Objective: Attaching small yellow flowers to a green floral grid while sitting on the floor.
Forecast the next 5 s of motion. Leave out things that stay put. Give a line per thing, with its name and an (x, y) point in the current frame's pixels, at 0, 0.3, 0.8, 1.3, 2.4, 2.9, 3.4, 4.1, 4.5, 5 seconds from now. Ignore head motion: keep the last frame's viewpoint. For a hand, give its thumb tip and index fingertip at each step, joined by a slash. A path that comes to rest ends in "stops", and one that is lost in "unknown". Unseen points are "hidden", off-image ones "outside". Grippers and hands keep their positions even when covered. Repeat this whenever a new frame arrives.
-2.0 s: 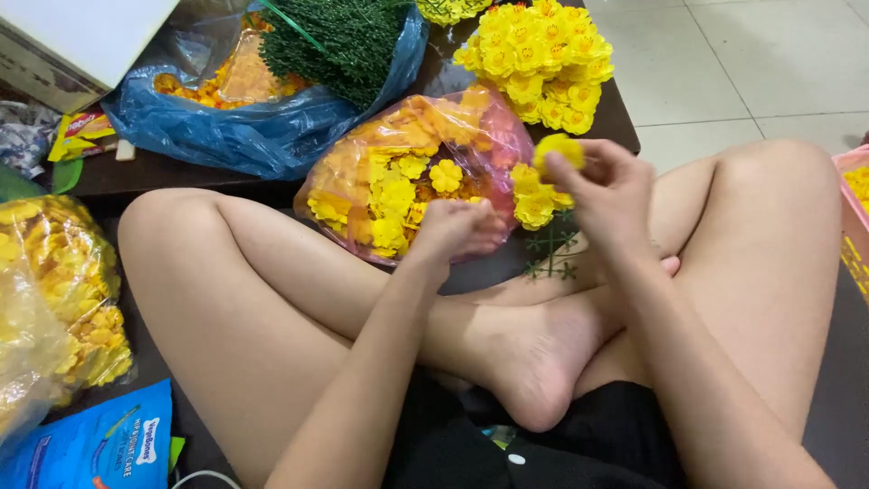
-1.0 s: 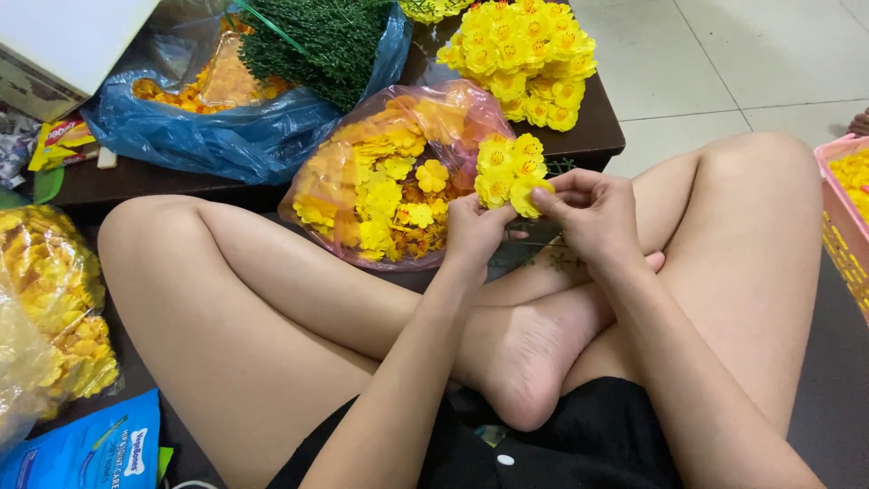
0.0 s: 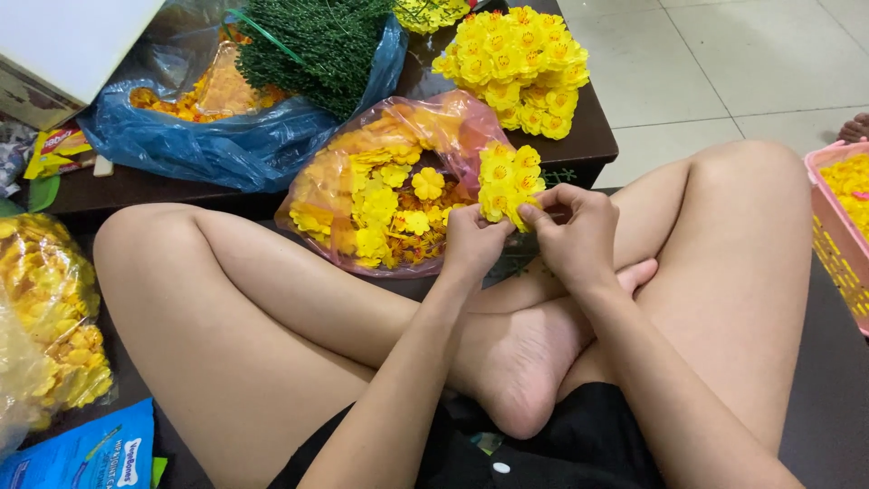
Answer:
green plastic sprig with yellow flowers: (517, 187) (520, 187) (522, 189) (523, 182) (550, 192) stops
left hand: (510, 219)/(507, 209) (512, 224)/(502, 210) (507, 230)/(501, 213) (513, 216)/(507, 205) (490, 270)/(477, 276) (487, 280)/(470, 281) (430, 215)/(422, 210) (435, 219)/(434, 208) (402, 209)/(407, 202) (416, 218)/(410, 213)
right hand: (525, 212)/(534, 207) (529, 214)/(538, 206) (522, 219)/(533, 212) (521, 206)/(533, 202) (462, 213)/(445, 214) (446, 235)/(449, 233) (451, 233)/(451, 229) (446, 228)/(448, 223) (456, 220)/(460, 216) (466, 202)/(464, 195)

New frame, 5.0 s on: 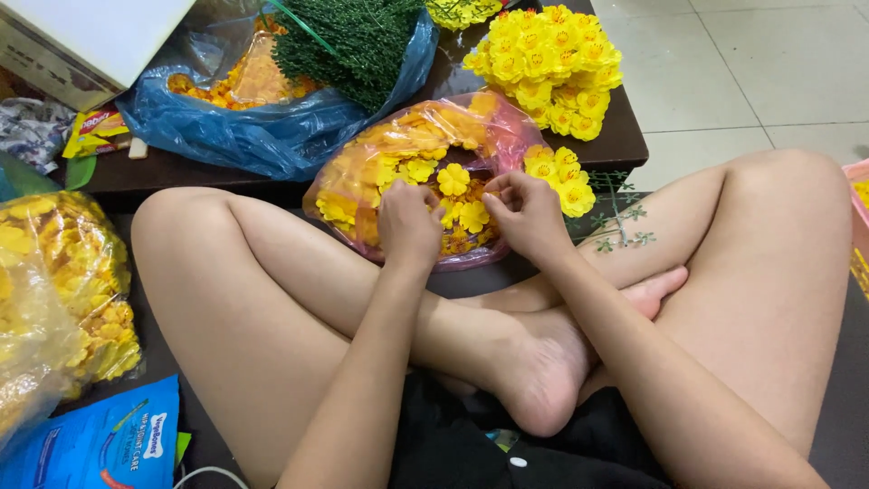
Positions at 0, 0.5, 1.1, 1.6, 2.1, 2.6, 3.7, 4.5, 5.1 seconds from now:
left hand: (439, 214)/(433, 210) (451, 199)/(446, 196) (467, 197)/(453, 188) (462, 197)/(447, 187) (458, 197)/(450, 186) (453, 194)/(450, 186) (451, 194)/(457, 184) (456, 177)/(459, 188) (458, 202)/(463, 206)
right hand: (490, 200)/(488, 193) (480, 185)/(477, 188) (477, 196)/(480, 190) (476, 190)/(475, 189) (479, 191)/(473, 196) (476, 197)/(470, 197) (472, 194)/(472, 175) (471, 193)/(472, 174) (486, 184)/(487, 181)

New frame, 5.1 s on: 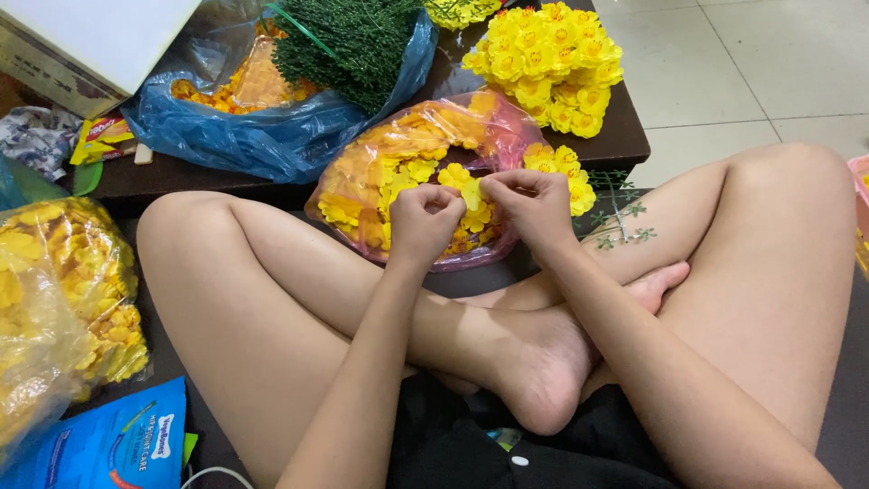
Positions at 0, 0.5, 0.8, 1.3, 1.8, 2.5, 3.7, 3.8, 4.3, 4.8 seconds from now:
small yellow layered flower: (471, 193) (478, 184) (471, 191) (457, 194) (455, 196) (458, 197) (467, 192) (495, 183) (512, 171) (513, 174)
left hand: (457, 204)/(462, 208) (473, 205)/(459, 196) (463, 192)/(456, 188) (449, 187)/(446, 179) (448, 188)/(452, 181) (454, 195)/(460, 185) (455, 196)/(461, 179) (427, 190)/(435, 176) (497, 235)/(482, 198) (476, 210)/(472, 188)
right hand: (485, 186)/(486, 183) (492, 176)/(492, 176) (481, 186)/(477, 180) (463, 198)/(467, 186) (464, 200)/(467, 193) (464, 199)/(471, 195) (471, 192)/(477, 185) (480, 182)/(484, 177) (502, 166)/(505, 164) (497, 171)/(500, 169)

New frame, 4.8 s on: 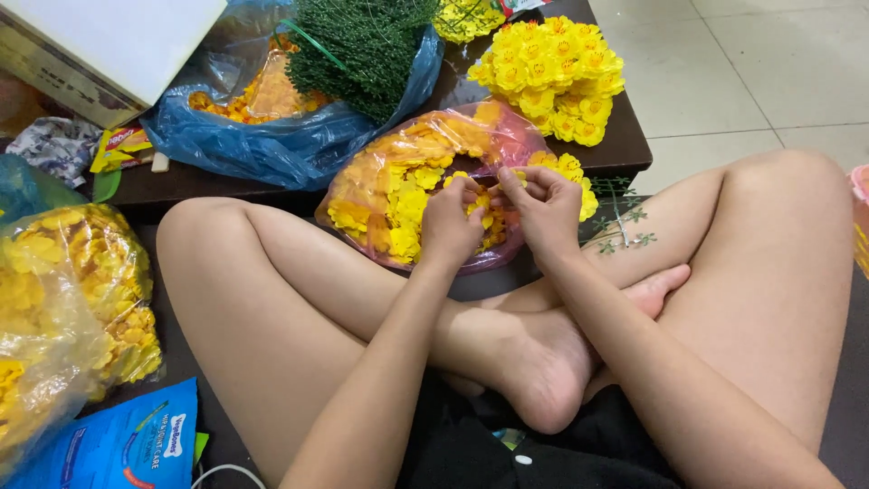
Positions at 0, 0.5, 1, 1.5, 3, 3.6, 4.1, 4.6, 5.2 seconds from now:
small yellow layered flower: (517, 177) (516, 175) (506, 185) (506, 179) (492, 186) (525, 174) (504, 194) (498, 197) (500, 187)
left hand: (481, 213)/(476, 190) (478, 174)/(466, 176) (467, 192)/(461, 187) (471, 174)/(478, 193) (462, 195)/(431, 188) (457, 189)/(442, 191) (430, 189)/(441, 160) (448, 212)/(448, 187) (454, 199)/(448, 193)
right hand: (502, 174)/(504, 171) (496, 196)/(518, 163) (483, 205)/(503, 177) (483, 195)/(495, 168) (473, 212)/(484, 174) (501, 184)/(522, 161) (487, 215)/(502, 188) (485, 216)/(494, 191) (486, 191)/(494, 177)

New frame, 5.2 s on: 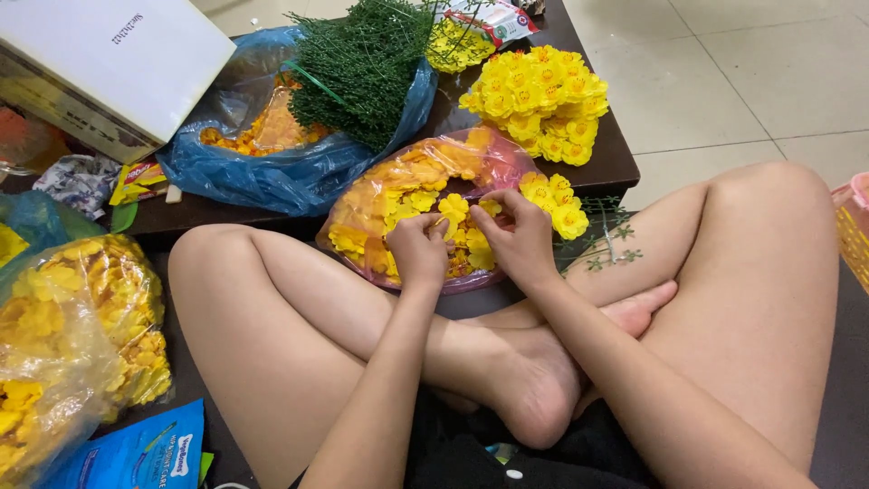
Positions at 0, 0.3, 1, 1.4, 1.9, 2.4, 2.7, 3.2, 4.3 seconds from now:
small yellow layered flower: (489, 208) (463, 221) (463, 222) (467, 220) (467, 219) (468, 222) (468, 224) (468, 225) (474, 217)
left hand: (447, 221)/(441, 215) (446, 228)/(442, 219) (456, 212)/(449, 206) (456, 218)/(457, 207) (459, 218)/(460, 209) stops
right hand: (475, 213)/(483, 199) (457, 225)/(453, 215) (466, 224)/(470, 219) (466, 224)/(473, 218) (473, 216)/(474, 216) (476, 218)/(478, 216) (474, 219)/(476, 219) (474, 219)/(477, 219) (466, 219)/(481, 204)

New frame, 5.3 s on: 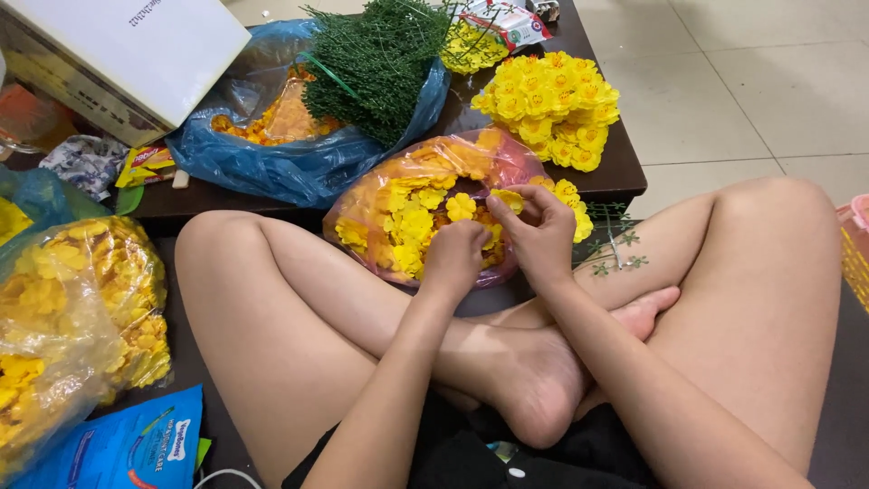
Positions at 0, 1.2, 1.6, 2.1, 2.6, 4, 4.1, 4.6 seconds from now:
small yellow layered flower: (506, 201) (508, 194) (510, 193) (510, 194) (510, 193) (478, 217) stops
left hand: (482, 235)/(485, 245) (479, 214)/(476, 227) (480, 214)/(475, 227) (488, 224)/(477, 220) (487, 223)/(474, 222) (464, 214)/(459, 214) stops
right hand: (496, 201)/(509, 189) (487, 213)/(509, 181) (488, 214)/(512, 181) (488, 215)/(513, 179) (486, 215)/(512, 181) (475, 220)/(481, 208) (474, 224)/(483, 215) (475, 230)/(483, 219)

